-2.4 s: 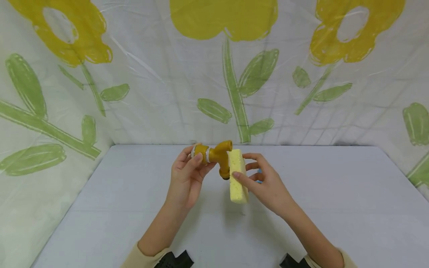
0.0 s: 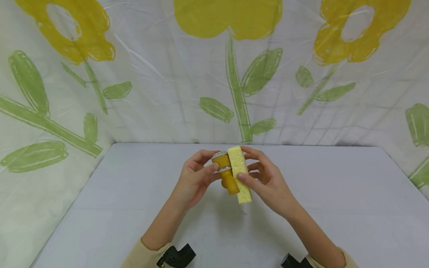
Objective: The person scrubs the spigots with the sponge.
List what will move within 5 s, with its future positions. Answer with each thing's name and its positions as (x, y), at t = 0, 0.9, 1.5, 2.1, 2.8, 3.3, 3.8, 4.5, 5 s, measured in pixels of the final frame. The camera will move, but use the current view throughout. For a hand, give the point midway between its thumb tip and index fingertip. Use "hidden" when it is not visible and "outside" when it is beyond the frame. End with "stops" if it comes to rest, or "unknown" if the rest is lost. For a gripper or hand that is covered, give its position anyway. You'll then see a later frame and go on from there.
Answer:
yellow spigot: (227, 176) (231, 176) (233, 178) stops
yellow sponge: (239, 174) (242, 170) (245, 167) (248, 165) (253, 161) (254, 158) (256, 158) (258, 155) (255, 157)
left hand: (216, 160) (223, 161) (228, 166) (229, 164) stops
right hand: (236, 162) (241, 159) (244, 156) (248, 154) (253, 149) (256, 148) (257, 149) (259, 148) (256, 150)

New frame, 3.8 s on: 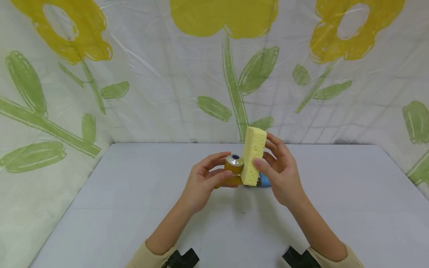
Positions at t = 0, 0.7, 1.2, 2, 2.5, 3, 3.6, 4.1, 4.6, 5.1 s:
yellow spigot: (234, 176) (235, 178) (234, 176) (234, 175) (231, 175) (232, 172) (235, 174) (228, 171) stops
yellow sponge: (253, 156) (256, 153) (252, 155) (251, 157) (247, 159) (249, 157) (250, 157) (246, 160) stops
right hand: (254, 147) (256, 146) (253, 148) (252, 148) (250, 149) (251, 149) (250, 149) (246, 153) stops

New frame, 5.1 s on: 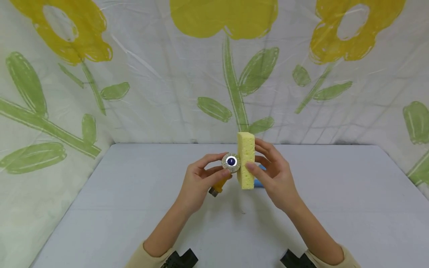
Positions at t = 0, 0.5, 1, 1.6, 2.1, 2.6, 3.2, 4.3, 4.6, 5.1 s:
yellow spigot: (227, 170) (229, 165) (225, 166) (222, 164) (222, 161) (225, 168) (228, 175) (223, 170) stops
yellow sponge: (246, 161) (246, 161) (246, 163) (247, 163) (248, 166) (254, 168) (261, 179) (255, 172) stops
left hand: (226, 164) (225, 165) (223, 165) (216, 161) (211, 158) (216, 164) (223, 170) (219, 163) stops
right hand: (246, 152) (246, 152) (245, 153) (245, 153) (244, 156) (248, 158) (251, 171) (246, 180) (251, 176) (252, 164)

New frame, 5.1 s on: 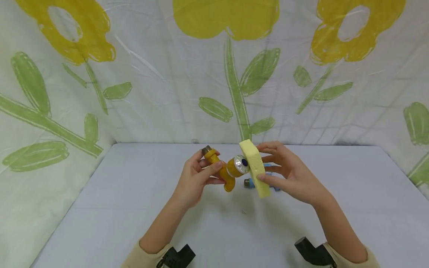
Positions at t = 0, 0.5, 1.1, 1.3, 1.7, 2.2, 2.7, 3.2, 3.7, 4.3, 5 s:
yellow spigot: (225, 170) (224, 171) (224, 172) (223, 172) (223, 171) (223, 168) (221, 165) (212, 167) (212, 172) (212, 175) (210, 177)
yellow sponge: (255, 168) (257, 170) (258, 168) (256, 172) (257, 168) (263, 166) (272, 166) (291, 169) (306, 172) (311, 176) (309, 177)
left hand: (218, 161) (221, 162) (219, 162) (219, 161) (217, 160) (214, 160) (208, 160) (200, 164) (200, 170) (200, 173) (200, 178)
right hand: (253, 163) (249, 171) (252, 165) (248, 171) (253, 166) (256, 160) (267, 160) (285, 161) (298, 165) (302, 169) (302, 169)

